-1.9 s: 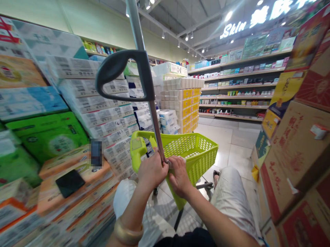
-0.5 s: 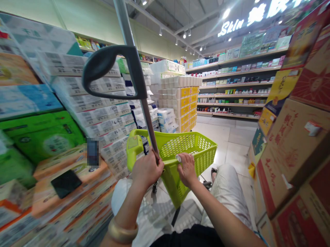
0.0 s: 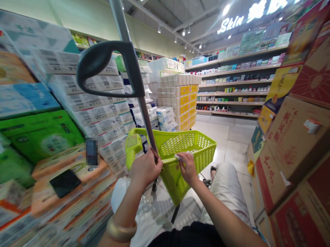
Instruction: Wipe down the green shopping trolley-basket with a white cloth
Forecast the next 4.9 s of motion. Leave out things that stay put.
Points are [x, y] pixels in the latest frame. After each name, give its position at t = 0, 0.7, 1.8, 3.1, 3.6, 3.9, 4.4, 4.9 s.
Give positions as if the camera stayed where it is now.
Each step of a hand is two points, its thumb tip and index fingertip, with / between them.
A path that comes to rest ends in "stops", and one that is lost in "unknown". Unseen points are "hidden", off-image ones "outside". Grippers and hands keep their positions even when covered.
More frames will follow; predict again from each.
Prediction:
green shopping trolley: [174, 152] [173, 155] [172, 158] stops
white cloth: [179, 157] [177, 158] [189, 156] [189, 158] [190, 158] [171, 162] [172, 163] [185, 160]
left hand: [158, 158]/[154, 153] [158, 157]/[153, 149] [145, 155]/[137, 139] [164, 170]/[164, 165] stops
right hand: [180, 161]/[175, 155] [178, 163]/[172, 155] [190, 161]/[184, 156] [185, 162]/[181, 160] [188, 162]/[183, 159] [170, 168]/[165, 162] [172, 166]/[168, 162] [182, 164]/[178, 161]

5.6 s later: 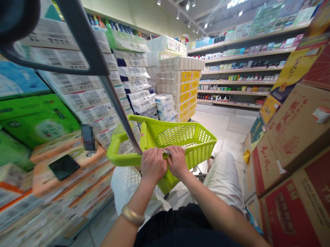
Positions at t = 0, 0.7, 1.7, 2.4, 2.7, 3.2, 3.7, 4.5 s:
white cloth: [170, 150] [169, 152] [177, 149] [170, 151] [183, 150] [178, 149] [173, 150] [184, 147]
right hand: [170, 156]/[165, 151] [169, 156]/[163, 151] [176, 154]/[172, 150] [171, 156]/[165, 151] [181, 153]/[176, 149] [180, 154]/[174, 149] [175, 155]/[169, 150] [182, 150]/[177, 148]

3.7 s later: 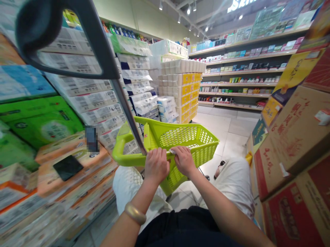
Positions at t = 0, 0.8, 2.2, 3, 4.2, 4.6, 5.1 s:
white cloth: [175, 151] [186, 149] [172, 149] [185, 150] [191, 151] [202, 153] [182, 153]
left hand: [164, 160]/[165, 156] [168, 159]/[168, 155] [162, 151]/[160, 150] [162, 150]/[159, 151] [169, 155]/[170, 144] [172, 161]/[174, 151] [170, 161]/[172, 152]
right hand: [177, 156]/[170, 151] [183, 152]/[179, 149] [173, 154]/[167, 147] [186, 153]/[181, 148] [190, 156]/[185, 150] [201, 156]/[196, 151] [183, 158]/[178, 151]

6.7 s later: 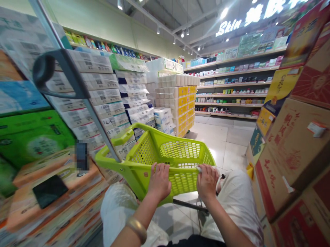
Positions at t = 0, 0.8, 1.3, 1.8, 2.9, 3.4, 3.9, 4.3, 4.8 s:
white cloth: [202, 169] [185, 167] [200, 168] [198, 168] [185, 168] [177, 167] [185, 167] [200, 169] [185, 168]
right hand: [201, 173]/[197, 166] [184, 173]/[179, 166] [197, 172]/[193, 166] [197, 173]/[191, 166] [186, 174]/[180, 166] [177, 173]/[172, 166] [185, 172]/[179, 166] [199, 172]/[194, 166] [187, 173]/[182, 167]

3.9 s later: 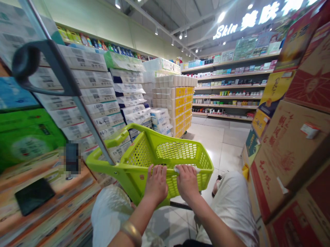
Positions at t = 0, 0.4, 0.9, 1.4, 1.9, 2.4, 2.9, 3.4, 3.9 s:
white cloth: [181, 169] [196, 171] [181, 170] [172, 169] [174, 168] [186, 167] [193, 167] [182, 167] [173, 167]
right hand: [181, 174]/[175, 168] [195, 174]/[190, 168] [183, 176]/[178, 169] [173, 173]/[168, 169] [176, 172]/[172, 169] [186, 170]/[183, 168] [194, 170]/[190, 168] [184, 170]/[180, 167] [174, 170]/[170, 168]

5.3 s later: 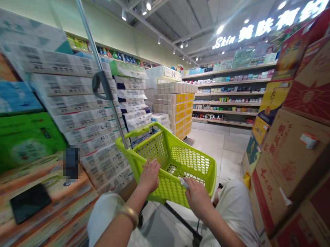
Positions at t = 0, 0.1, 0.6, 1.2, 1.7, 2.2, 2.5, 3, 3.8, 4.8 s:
white cloth: [185, 183] [184, 186] [184, 198] [180, 195] [175, 197] [175, 197] [196, 187] [189, 192] [196, 187] [188, 194]
left hand: [155, 177]/[161, 168] [152, 176]/[157, 163] [172, 207]/[174, 187] [167, 203]/[168, 190] [167, 202]/[168, 189] [168, 204]/[169, 192] [167, 206]/[168, 191] [167, 206]/[168, 192] stops
right hand: [190, 190]/[183, 181] [190, 194]/[182, 183] [189, 202]/[179, 195] [184, 200]/[176, 193] [175, 208]/[166, 198] [176, 206]/[168, 197] [194, 193]/[187, 186] [189, 197]/[182, 191] [193, 193]/[187, 188] [188, 198]/[182, 194]

